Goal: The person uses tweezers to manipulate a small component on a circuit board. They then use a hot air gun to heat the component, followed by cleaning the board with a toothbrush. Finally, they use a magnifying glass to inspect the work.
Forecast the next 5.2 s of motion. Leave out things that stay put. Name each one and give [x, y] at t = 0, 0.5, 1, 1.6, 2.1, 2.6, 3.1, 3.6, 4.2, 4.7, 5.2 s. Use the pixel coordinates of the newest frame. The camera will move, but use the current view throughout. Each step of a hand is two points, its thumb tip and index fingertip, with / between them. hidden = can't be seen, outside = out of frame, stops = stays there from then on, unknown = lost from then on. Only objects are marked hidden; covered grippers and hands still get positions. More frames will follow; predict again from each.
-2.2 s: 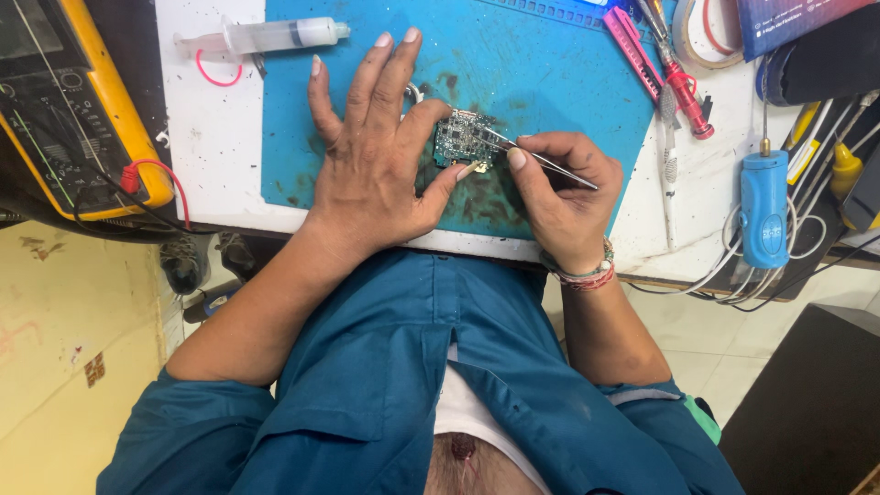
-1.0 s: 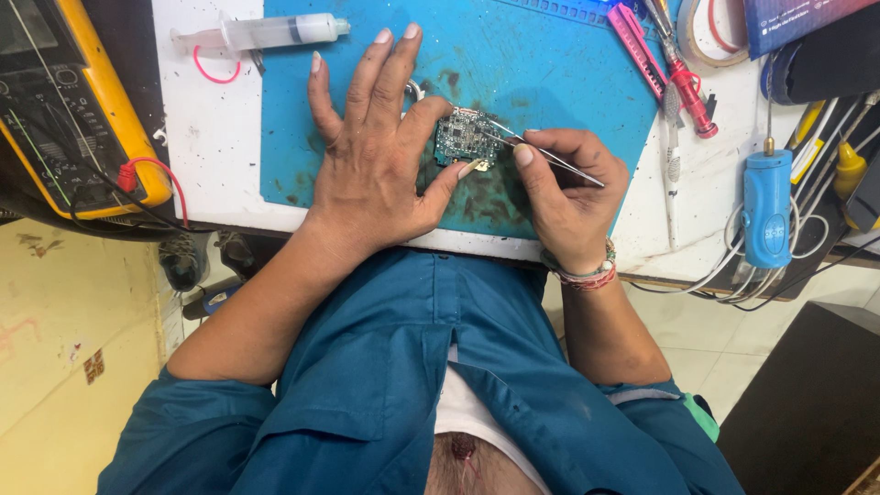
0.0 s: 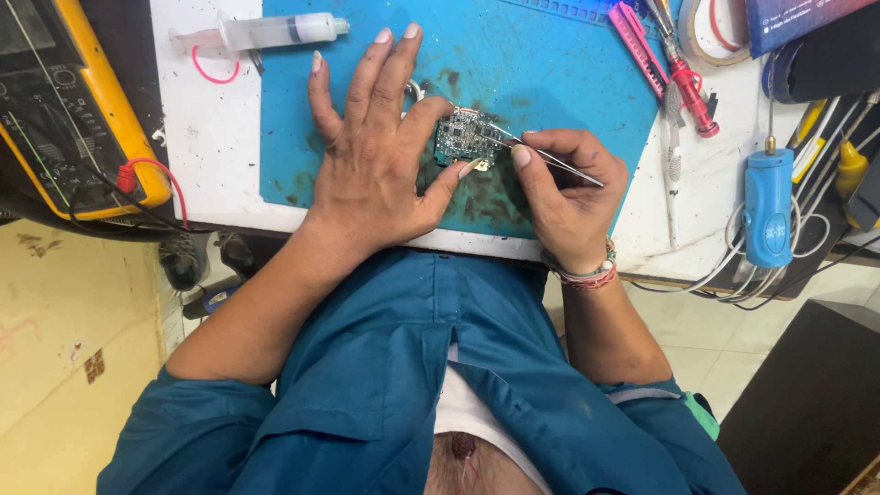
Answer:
white magnifying loupe: [413, 91] [413, 91] [413, 91] [413, 91] [387, 103] [472, 143] stops
left hand: [462, 167]/[441, 122] [465, 165]/[442, 121] [465, 167]/[442, 122] [461, 167]/[439, 124] [403, 133]/[365, 80] [464, 166]/[457, 123] [464, 169]/[458, 126] [470, 169]/[457, 127] stops

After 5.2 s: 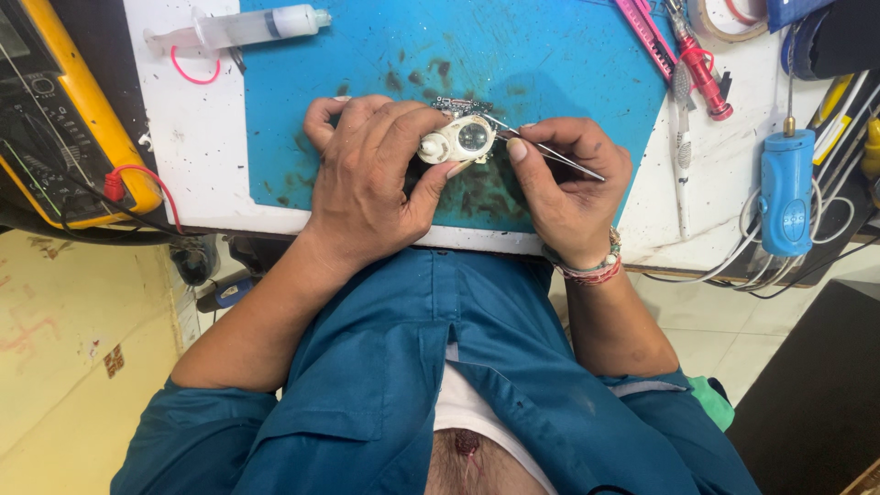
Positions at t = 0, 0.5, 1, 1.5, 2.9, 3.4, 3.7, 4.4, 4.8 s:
metal tweezers: [545, 148] [543, 149] [543, 151] [543, 152] [543, 147] [543, 146] [543, 145] [543, 142] [531, 163]
white magnifying loupe: [458, 139] [458, 140] [458, 140] [459, 140] [458, 137] [457, 136] [458, 135] [304, 43] [304, 43]
left hand: [460, 161]/[442, 121] [461, 161]/[440, 121] [460, 162]/[442, 122] [461, 163]/[440, 123] [460, 162]/[439, 118] [459, 162]/[438, 119] [461, 161]/[439, 116] [384, 132]/[344, 81] [465, 176]/[454, 158]
right hand: [519, 143]/[529, 134] [519, 143]/[529, 134] [519, 144]/[529, 138] [517, 145]/[528, 137] [519, 141]/[530, 132] [520, 140]/[530, 131] [520, 139]/[529, 132] [518, 143]/[527, 134] [514, 173]/[520, 164]

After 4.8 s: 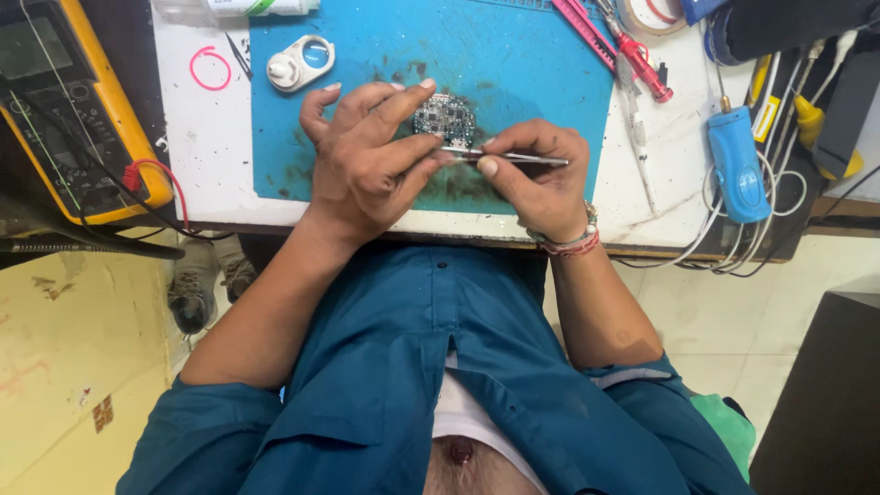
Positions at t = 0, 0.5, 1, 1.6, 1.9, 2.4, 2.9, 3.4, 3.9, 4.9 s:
metal tweezers: [506, 157] [595, 55] [601, 17] stops
translucent white toothbrush: [638, 131] [638, 131] [620, 125] [532, 134] [503, 124] [497, 126] [481, 118] stops
left hand: [444, 161]/[433, 145] [461, 161]/[419, 88] [452, 145]/[421, 88] [444, 142]/[419, 82] [442, 142]/[422, 85] [441, 139]/[428, 84] [443, 138]/[429, 82] [438, 140]/[426, 87] stops
right hand: [488, 160]/[494, 151] [594, 118]/[630, 80] [629, 127]/[645, 111] [530, 144]/[532, 120] [507, 141]/[504, 114] [491, 131]/[491, 115] [502, 137]/[473, 105] [506, 131]/[477, 105] [501, 139]/[471, 113] [499, 128]/[476, 104]

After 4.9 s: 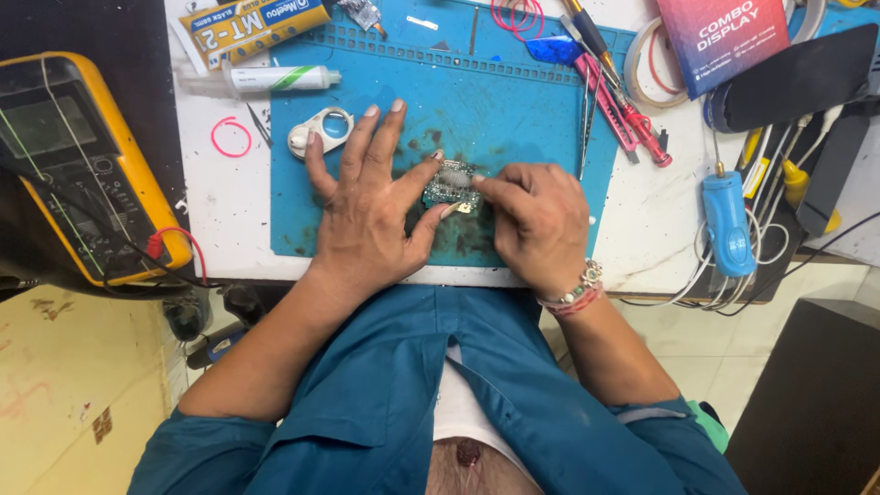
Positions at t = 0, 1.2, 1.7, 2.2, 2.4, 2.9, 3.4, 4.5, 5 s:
translucent white toothbrush: [492, 190] [569, 146] [511, 187] [521, 189] [518, 195] [511, 199] [498, 189] [503, 181] [509, 188]
left hand: [448, 209]/[439, 163] [459, 219]/[432, 147] [460, 226]/[436, 157] [454, 220]/[439, 163] [458, 219]/[442, 160] [455, 223]/[440, 164] [456, 221]/[443, 162] [461, 218]/[445, 159] [461, 215]/[450, 156]
right hand: [502, 198]/[481, 179] [561, 144]/[559, 127] [507, 189]/[492, 176] [506, 200]/[477, 190] [506, 207]/[477, 196] [499, 210]/[473, 199] [505, 205]/[473, 192] [511, 201]/[478, 188] [508, 202]/[485, 192]

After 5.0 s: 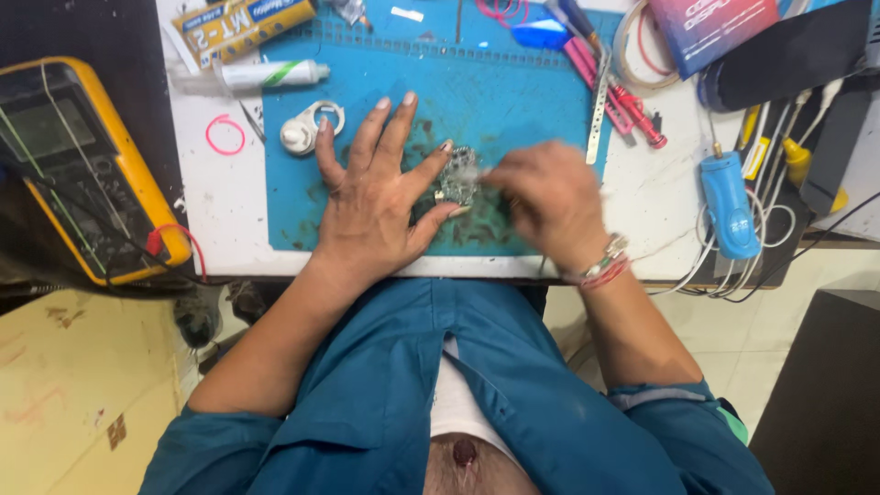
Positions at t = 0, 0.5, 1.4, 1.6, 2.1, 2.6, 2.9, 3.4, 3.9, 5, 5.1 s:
translucent white toothbrush: [506, 179] [514, 186] [520, 186] [529, 189] [512, 187] [520, 191] [516, 191] [507, 203] [506, 201] [514, 199] [516, 208]
right hand: [505, 193]/[481, 183] [506, 192]/[480, 178] [502, 195]/[472, 180] [505, 195]/[472, 180] [498, 199]/[467, 185] [499, 196]/[472, 179] [499, 199]/[469, 180] [495, 196]/[470, 179] [494, 205]/[467, 185] [493, 196]/[466, 177] [491, 193]/[465, 176]

